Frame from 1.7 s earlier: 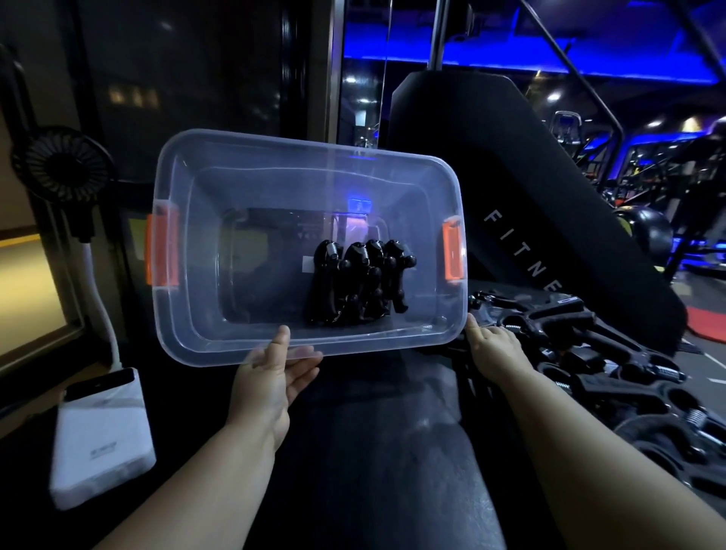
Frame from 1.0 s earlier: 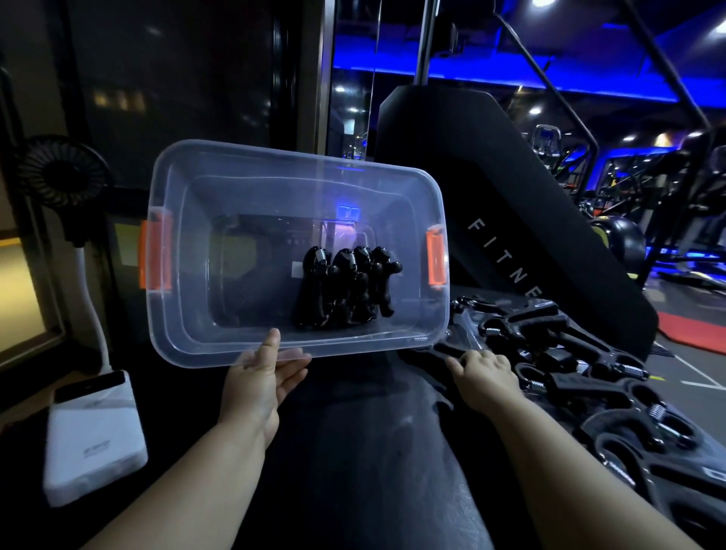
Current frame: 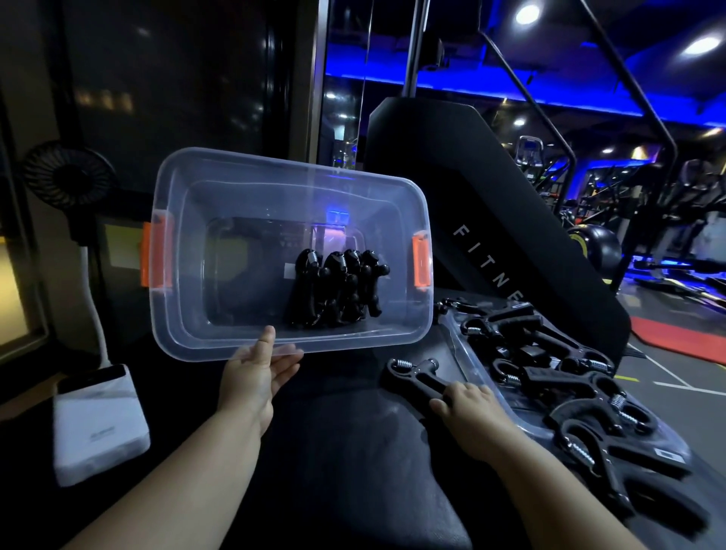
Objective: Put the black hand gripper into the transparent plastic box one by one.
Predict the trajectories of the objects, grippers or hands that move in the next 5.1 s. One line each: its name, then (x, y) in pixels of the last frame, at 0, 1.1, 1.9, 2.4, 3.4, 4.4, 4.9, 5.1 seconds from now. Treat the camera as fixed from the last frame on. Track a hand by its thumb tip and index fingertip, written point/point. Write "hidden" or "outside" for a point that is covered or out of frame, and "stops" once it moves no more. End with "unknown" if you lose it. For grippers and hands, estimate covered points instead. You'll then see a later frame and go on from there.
black hand gripper: (425, 383) (399, 395) (390, 402) (385, 411) (381, 405) (391, 409) (394, 399) (385, 378)
right hand: (432, 396)/(445, 397) (394, 364)/(417, 383) (378, 376)/(405, 382) (378, 380)/(402, 396) (371, 376)/(384, 372) (372, 389)/(395, 371) (378, 400)/(383, 390) (374, 381)/(377, 358)

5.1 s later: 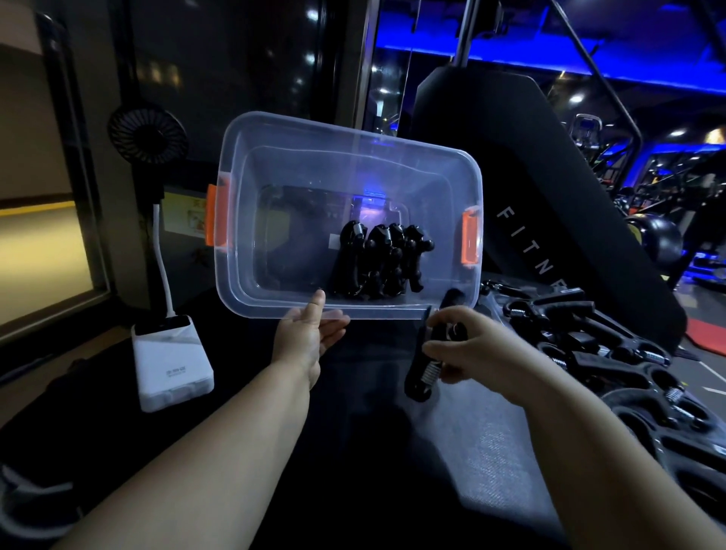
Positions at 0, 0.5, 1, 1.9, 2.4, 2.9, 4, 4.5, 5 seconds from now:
black hand gripper: (433, 346) (399, 264) (361, 259) (333, 262) stops
left hand: (322, 291)/(324, 303) (318, 286)/(324, 301) (284, 287)/(331, 306) (286, 284)/(329, 303) (286, 284)/(327, 303) (287, 285)/(341, 299) (299, 284)/(318, 308) stops
right hand: (422, 348)/(425, 326) (392, 282)/(402, 252) (350, 283)/(358, 249) (331, 276)/(336, 251) (330, 279)/(340, 256) (343, 269)/(356, 232) (504, 349)/(505, 335) (551, 376)/(547, 349) (586, 417)/(617, 390)

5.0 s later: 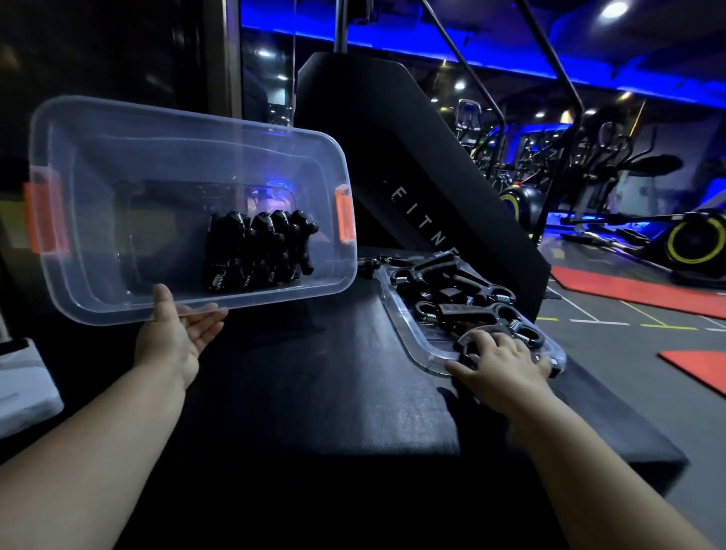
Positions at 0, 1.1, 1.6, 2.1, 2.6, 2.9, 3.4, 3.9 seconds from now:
black hand gripper: (510, 363) (422, 339) (335, 323) (290, 317) (300, 312) (303, 307) (298, 295) (292, 292)
right hand: (444, 356)/(469, 329) (387, 339)/(407, 319) (308, 286)/(316, 295) (277, 279)/(275, 281) (303, 278)/(316, 284) (308, 281)/(318, 276) (294, 284)/(307, 245) (294, 302)/(290, 233)

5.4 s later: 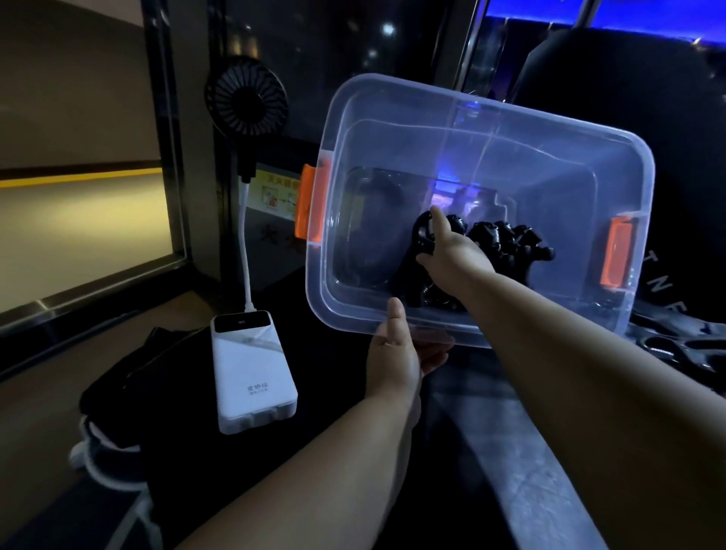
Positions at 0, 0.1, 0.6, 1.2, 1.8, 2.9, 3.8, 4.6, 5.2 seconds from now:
black hand gripper: outside outside outside outside outside outside outside outside (699, 412)
left hand: (394, 301)/(435, 326) (394, 300)/(432, 325) (396, 302)/(428, 323) (398, 294)/(425, 322) (398, 297)/(420, 326) stops
right hand: (422, 252)/(439, 203) (419, 251)/(436, 203) (421, 245)/(434, 214) (459, 249)/(494, 210) (642, 348)/(666, 333) outside outside outside outside

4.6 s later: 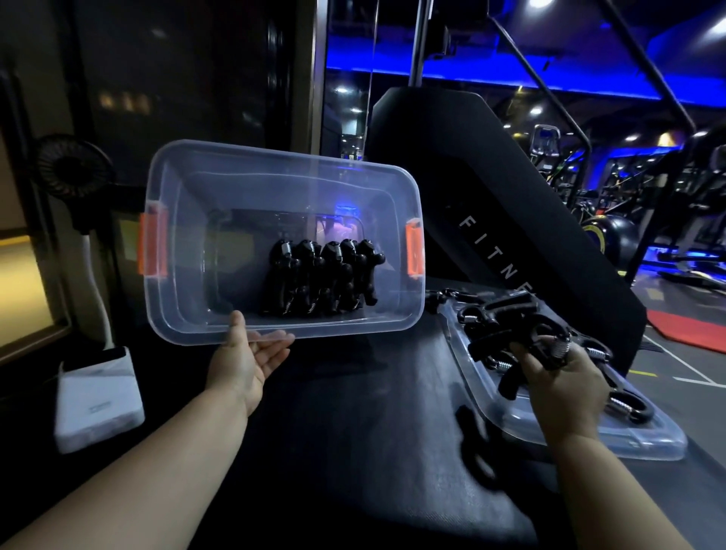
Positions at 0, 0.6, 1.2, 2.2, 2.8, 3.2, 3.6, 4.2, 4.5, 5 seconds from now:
black hand gripper: (528, 344) (472, 349) (450, 345) (386, 306) (311, 278) (273, 272) (268, 281) (262, 280) stops
left hand: (237, 311)/(259, 333) (237, 311)/(259, 333) (236, 311)/(260, 332) (237, 310)/(260, 331) (239, 311)/(279, 326) (242, 310)/(282, 319) (240, 312)/(282, 323) (241, 311)/(275, 319) stops
right hand: (516, 345)/(529, 343) (487, 334)/(479, 349) (470, 312)/(459, 355) (371, 313)/(384, 296) (297, 285)/(309, 264) (262, 286)/(268, 261) (258, 291)/(263, 267) (250, 291)/(260, 269) (247, 293)/(263, 266) (239, 301)/(234, 289)

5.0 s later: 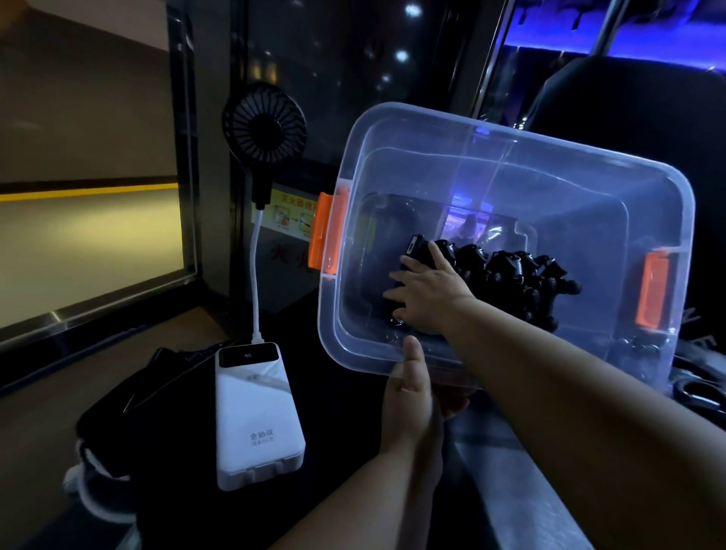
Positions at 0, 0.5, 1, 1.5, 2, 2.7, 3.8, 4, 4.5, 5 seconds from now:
black hand gripper with counter: outside outside outside outside outside outside outside outside (708, 502) (720, 492)
left hand: (415, 334)/(450, 348) (413, 334)/(447, 347) (416, 331)/(457, 363) (424, 337)/(447, 370) stops
right hand: (389, 307)/(380, 289) (394, 307)/(388, 294) (438, 301)/(433, 279) (660, 411)/(647, 394) outside outside (682, 527)/(712, 490) (661, 541)/(681, 489) outside outside

